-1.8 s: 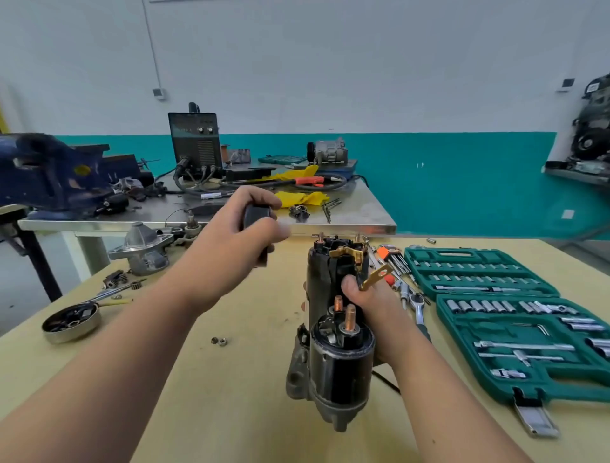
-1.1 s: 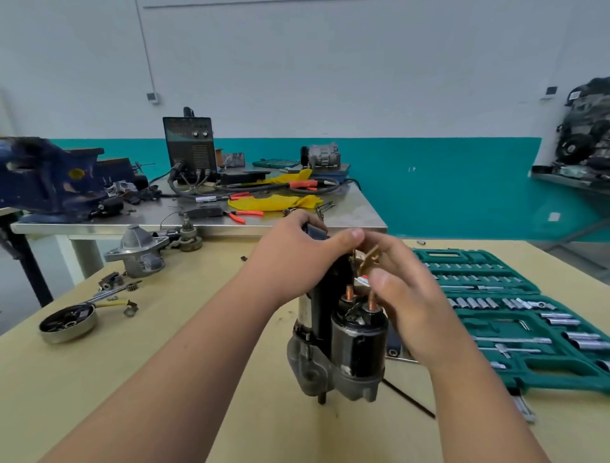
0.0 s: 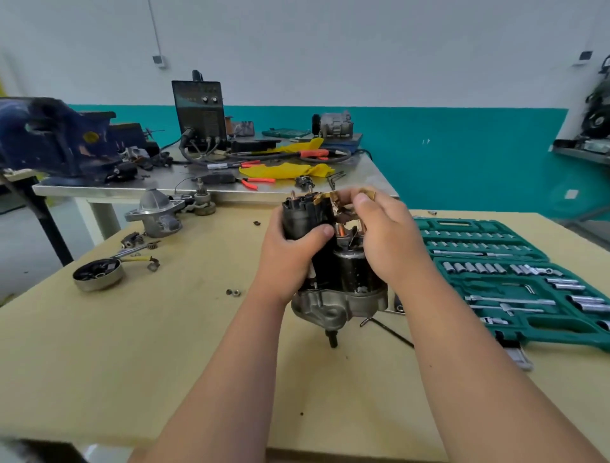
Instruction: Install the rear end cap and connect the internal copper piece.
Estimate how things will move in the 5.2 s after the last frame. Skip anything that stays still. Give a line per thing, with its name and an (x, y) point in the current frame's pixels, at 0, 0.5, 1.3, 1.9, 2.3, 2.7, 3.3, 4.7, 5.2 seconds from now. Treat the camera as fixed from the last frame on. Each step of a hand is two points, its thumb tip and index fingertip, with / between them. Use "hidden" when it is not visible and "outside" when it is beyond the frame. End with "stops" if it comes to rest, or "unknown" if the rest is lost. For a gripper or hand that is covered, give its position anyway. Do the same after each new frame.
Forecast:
black starter motor: (332, 267) (330, 273) (345, 275) (346, 273) (355, 278) (353, 276) (345, 278) (329, 281) (329, 281)
copper connector plate: (364, 195) (373, 201) (412, 224) (393, 235) (402, 246) (391, 243) hidden hidden (345, 253)
left hand: (338, 232)/(315, 210) (339, 241)/(307, 213) (358, 248)/(317, 215) (359, 250)/(323, 214) (371, 253)/(335, 214) (365, 249)/(331, 210) (360, 247)/(329, 213) (354, 219)/(336, 217) (329, 228)/(321, 217)
right hand: (356, 195)/(329, 194) (360, 190)/(357, 184) (413, 223)/(407, 214) (400, 233)/(391, 228) (408, 242)/(392, 246) (398, 243)/(390, 249) (349, 233)/(350, 233) (356, 250)/(353, 231) unknown

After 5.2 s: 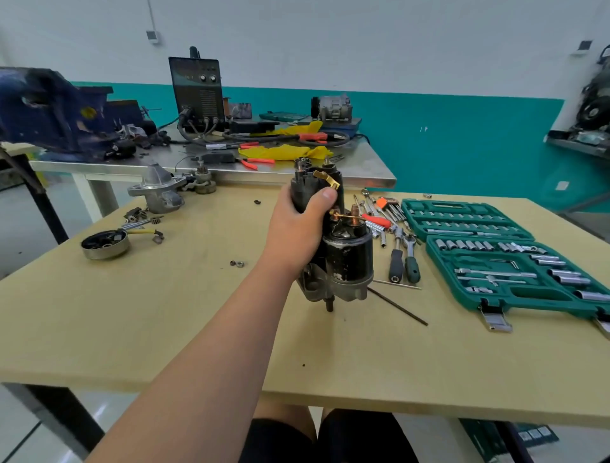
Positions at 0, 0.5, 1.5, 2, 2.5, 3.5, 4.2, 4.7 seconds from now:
black starter motor: (332, 243) (326, 249) (339, 251) (340, 253) (345, 257) (338, 259) (338, 258) (348, 253)
black round end cap: hidden (366, 408) (341, 165) (347, 152) (347, 155) (344, 162) (336, 163) (335, 165)
copper connector plate: (347, 218) (338, 228) (353, 240) (357, 242) (364, 246) (354, 258) (355, 251) (372, 239)
left hand: (333, 192)/(325, 186) (325, 201)/(321, 192) (362, 203)/(346, 191) (349, 207)/(343, 196) (356, 212)/(346, 195) (355, 216)/(342, 197) (347, 214)/(339, 194) (359, 206)/(346, 195)

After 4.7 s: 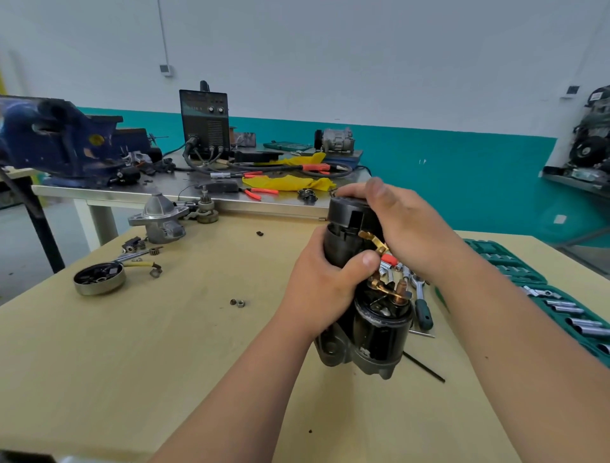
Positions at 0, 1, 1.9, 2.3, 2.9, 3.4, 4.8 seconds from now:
black starter motor: (362, 305) (368, 304) (352, 289) (359, 291) (363, 296) (354, 296) (282, 271)
black round end cap: (351, 213) (355, 206) (351, 195) (355, 203) (351, 211) (341, 217) (280, 207)
copper connector plate: (389, 291) (397, 289) (361, 268) (372, 272) (381, 281) (380, 289) (297, 268)
left hand: (376, 257)/(359, 241) (390, 251)/(349, 210) (346, 223)/(338, 216) (352, 232)/(355, 221) (370, 249)/(332, 206) (353, 241)/(349, 228) (271, 201)/(295, 215)
right hand: (370, 170)/(330, 192) (367, 183)/(344, 182) (383, 163)/(349, 186) (377, 175)/(349, 176) (359, 187)/(335, 184) (348, 196)/(327, 196) (310, 203)/(301, 218)

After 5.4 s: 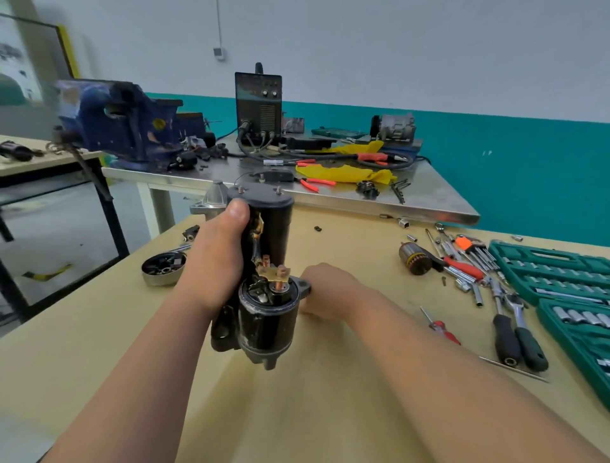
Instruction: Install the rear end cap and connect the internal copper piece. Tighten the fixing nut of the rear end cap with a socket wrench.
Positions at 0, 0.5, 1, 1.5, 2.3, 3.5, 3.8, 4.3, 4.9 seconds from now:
black starter motor: (261, 282) (270, 288) (269, 296) (272, 299) (274, 291) (346, 356) (389, 368) (386, 357) (378, 354)
black round end cap: (262, 200) (281, 206) (281, 210) (290, 216) (290, 213) (388, 282) (426, 297) (430, 295) (424, 292)
copper connector plate: (273, 273) (286, 289) (285, 296) (291, 300) (288, 294) (397, 376) (436, 390) (429, 379) (423, 375)
small steel nut: hidden (302, 200) (308, 204) (313, 208) (312, 206) hidden hidden (429, 287) (430, 286)
small steel nut: (379, 351) (379, 351) (379, 351) (379, 351) (365, 278) hidden hidden (453, 292) (441, 288)
left hand: (245, 190)/(269, 216) (268, 200)/(281, 226) (264, 204)/(277, 235) (269, 214)/(278, 245) (267, 212)/(271, 247) (409, 303)/(369, 289) (462, 333)/(418, 274) (445, 317)/(408, 267) (437, 313)/(404, 265)
right hand: (300, 299)/(307, 303) (300, 190)/(290, 187) (290, 196)/(296, 207) (312, 148)/(364, 189) (361, 281)/(359, 285) (387, 241)/(411, 271) (437, 253)/(438, 282) (503, 303)/(504, 299) (528, 286)/(531, 309)

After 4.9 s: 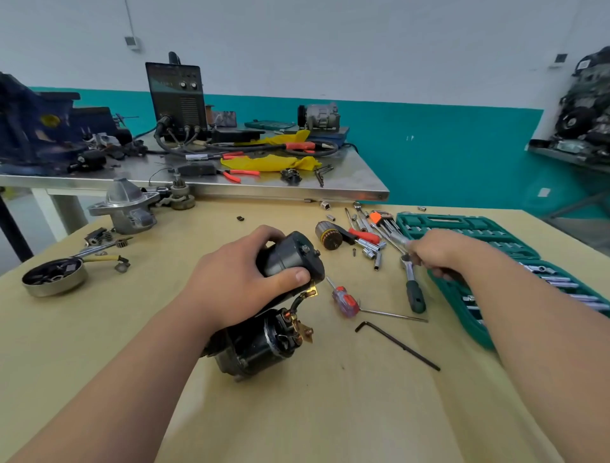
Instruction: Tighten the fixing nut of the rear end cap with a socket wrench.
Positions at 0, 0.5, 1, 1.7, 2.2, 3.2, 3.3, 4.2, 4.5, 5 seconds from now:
copper connector plate: (303, 331) (304, 332) (303, 331) (290, 336) (288, 336) (291, 336) (292, 337) (294, 337) stops
small steel nut: (305, 249) (300, 252) (294, 244) (282, 239) (284, 241) (296, 238) (297, 239) hidden hidden hidden
black-handled socket driver: hidden hidden hidden (313, 274) (309, 276) (293, 225) (294, 218) (255, 230) (251, 228) (333, 293)
green-handled ratchet wrench: (414, 288) (414, 288) (414, 288) (414, 288) (414, 288) (414, 288) (414, 288) hidden hidden (408, 263)
chrome deep socket: (377, 260) (377, 260) (350, 249) (290, 225) (241, 219) (263, 231) (268, 228) (223, 236) (223, 233) (259, 245)
left hand: (304, 272)/(290, 237) (306, 272)/(289, 238) (306, 277)/(289, 241) (301, 290)/(273, 190) (300, 294)/(291, 222) (300, 295)/(275, 197) (300, 295)/(286, 206) (299, 285)/(243, 239) (301, 283)/(246, 237) (297, 280)/(252, 243)
right hand: (415, 245)/(418, 264) (381, 250)/(401, 260) (348, 250)/(355, 247) (290, 226)/(275, 224) (276, 220)/(265, 231) (303, 237)/(314, 244) (303, 236)/(312, 240) (277, 220)/(283, 232) (270, 215)/(274, 233) (410, 281)/(412, 285)

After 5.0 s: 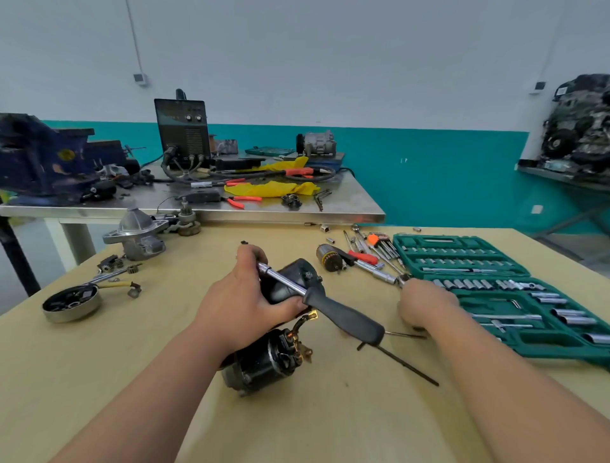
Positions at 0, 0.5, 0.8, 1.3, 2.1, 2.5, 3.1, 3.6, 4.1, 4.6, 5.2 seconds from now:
black starter motor: (267, 339) (261, 337) (265, 336) (261, 336) (256, 338) (250, 343) (242, 349) (240, 348) (204, 323) (192, 321) (162, 332)
black round end cap: (307, 276) (294, 269) (292, 268) (290, 268) (273, 260) (282, 277) (292, 295) (292, 297) (279, 314) (274, 317) hidden
copper connector plate: (303, 351) (301, 341) (303, 335) (304, 333) (295, 323) (292, 336) (280, 360) (277, 364) hidden hidden hidden
black-handled socket driver: (335, 312) (323, 291) (327, 287) (326, 281) (309, 271) (309, 271) (409, 321) (407, 275) (396, 312) (377, 331) (357, 333)
green-handled ratchet wrench: (404, 283) (395, 319) (421, 347) (421, 387) (385, 363) (365, 380) (529, 291) (550, 274) (465, 238) (441, 280) (446, 316)
chrome deep socket: (268, 270) (258, 265) (261, 265) (249, 261) (220, 264) (226, 261) (314, 294) (312, 289) (302, 316) (292, 320) (274, 323)
left hand: (302, 301)/(260, 268) (297, 291)/(253, 267) (306, 286)/(255, 264) (309, 283)/(254, 265) (292, 272)/(234, 265) (288, 286)/(238, 259) (292, 310)/(282, 270) (289, 313)/(282, 272) (304, 321)/(297, 296) (297, 320)/(291, 311) (279, 322)/(265, 320)
right hand: (407, 300)/(410, 303) (376, 304)/(367, 267) (396, 307)/(406, 270) (382, 325)/(396, 295) (370, 311)/(355, 272) (327, 283)/(324, 250) (433, 314)/(419, 325) (438, 256)/(432, 264) (416, 272)/(412, 310) (409, 311)/(407, 327) (396, 326)/(394, 335)

